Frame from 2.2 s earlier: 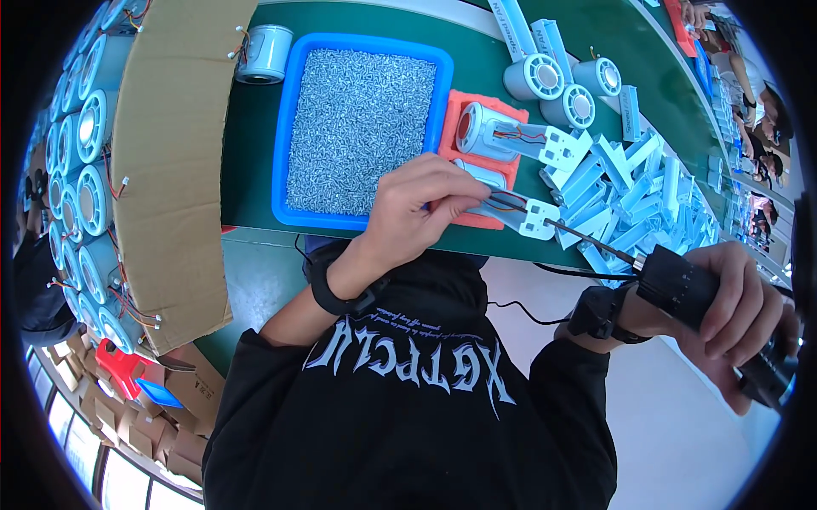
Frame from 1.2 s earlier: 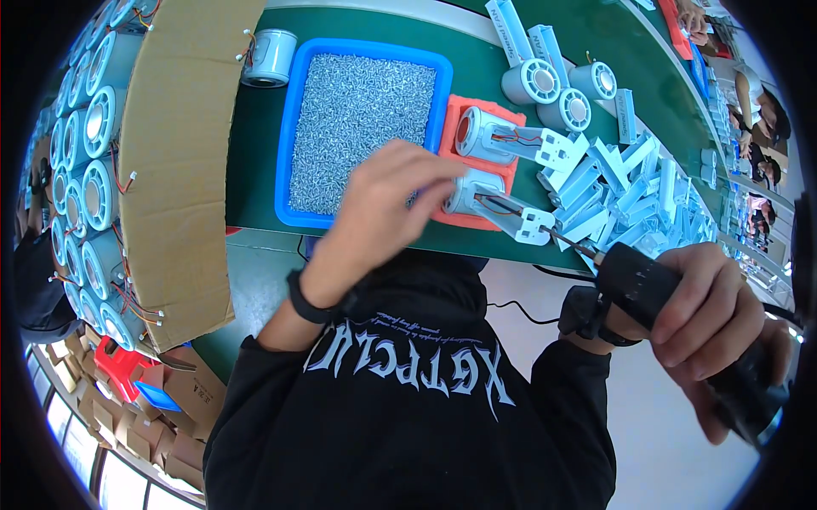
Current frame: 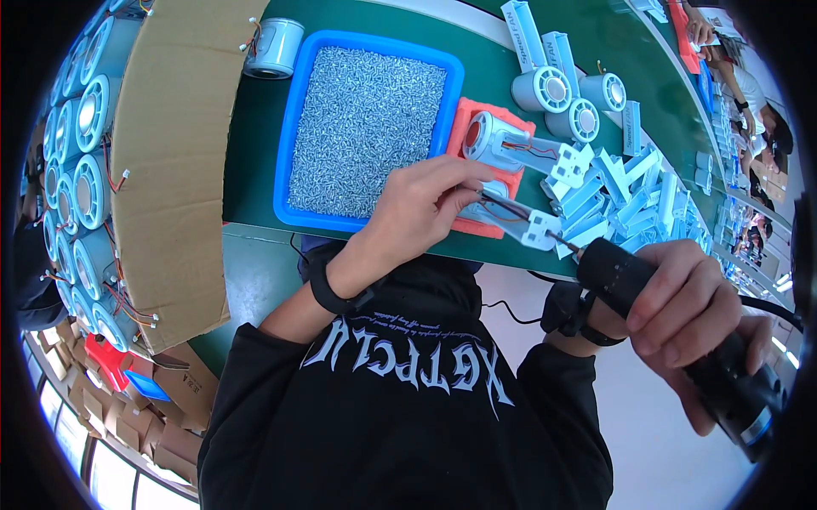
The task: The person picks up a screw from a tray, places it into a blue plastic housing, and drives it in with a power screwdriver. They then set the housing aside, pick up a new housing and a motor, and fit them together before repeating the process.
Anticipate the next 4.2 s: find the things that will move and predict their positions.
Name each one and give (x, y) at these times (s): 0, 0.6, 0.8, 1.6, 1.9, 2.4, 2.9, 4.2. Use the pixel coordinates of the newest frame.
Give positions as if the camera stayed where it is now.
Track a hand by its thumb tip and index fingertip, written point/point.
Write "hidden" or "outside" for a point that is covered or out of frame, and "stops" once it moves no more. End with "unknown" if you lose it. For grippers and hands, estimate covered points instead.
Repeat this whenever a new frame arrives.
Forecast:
black power screwdriver: (666, 325) (690, 330) (685, 332) (667, 345) (659, 352) (650, 358) (678, 345) (744, 277)
light blue housing with motor: (514, 148) (514, 148) (514, 148) (514, 148) (514, 148) (514, 148) (514, 148) (524, 162)
left hand: (468, 194)/(474, 187) (469, 200)/(482, 195) (467, 205)/(484, 199) (395, 189)/(401, 177) (405, 169)/(402, 166) (432, 172)/(433, 168) (466, 198)/(476, 192) (503, 166)/(518, 160)
right hand: (678, 444)/(746, 365) (709, 427)/(762, 368) (703, 432)/(762, 372) (678, 457)/(742, 411) (666, 468)/(731, 420) (662, 464)/(720, 424) (697, 440)/(745, 400) unknown

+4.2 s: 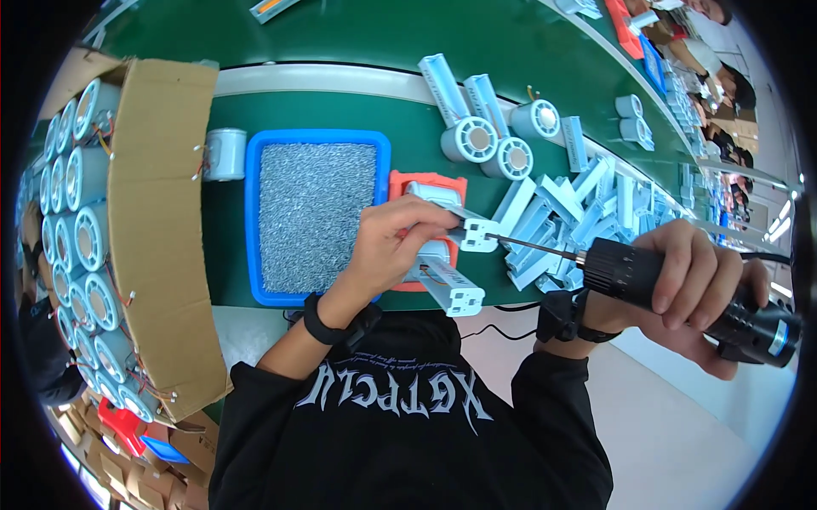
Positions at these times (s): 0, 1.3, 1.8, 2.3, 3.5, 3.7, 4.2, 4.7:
black power screwdriver: (683, 291) (634, 288) (674, 277) (667, 278) (621, 301) (623, 299) (625, 288) (628, 278)
left hand: (435, 227)/(448, 220) (431, 209)/(432, 205) (428, 216)/(433, 204) (437, 217)/(444, 208) (373, 218)/(376, 212) (377, 214)/(376, 205) (362, 220)/(360, 212) (358, 211)/(357, 209)
right hand: (719, 383)/(765, 293) (671, 409)/(716, 292) (725, 375)/(755, 289) (719, 382)/(749, 293) (657, 438)/(717, 342) (659, 436)/(719, 336) (665, 428)/(717, 317) (676, 417)/(720, 308)

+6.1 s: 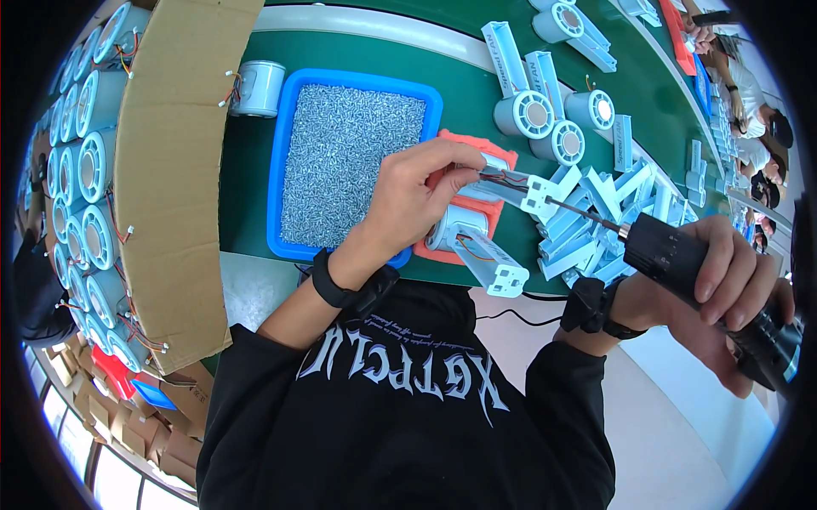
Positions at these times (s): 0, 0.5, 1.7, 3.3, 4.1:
black power screwdriver: (705, 283) (710, 286) (673, 310) (500, 210) (476, 221)
light blue housing with motor: (472, 246) (472, 246) (472, 246) (429, 173) outside
light blue housing with motor: (503, 184) (500, 184) (503, 192) (454, 106) outside
left hand: (469, 178)/(477, 164) (468, 189)/(482, 180) (468, 197)/(484, 167) (442, 198)/(436, 135) outside
right hand: (733, 407)/(777, 324) (741, 399)/(779, 320) (689, 445)/(759, 367) (493, 211)/(488, 194) (468, 250)/(470, 213)

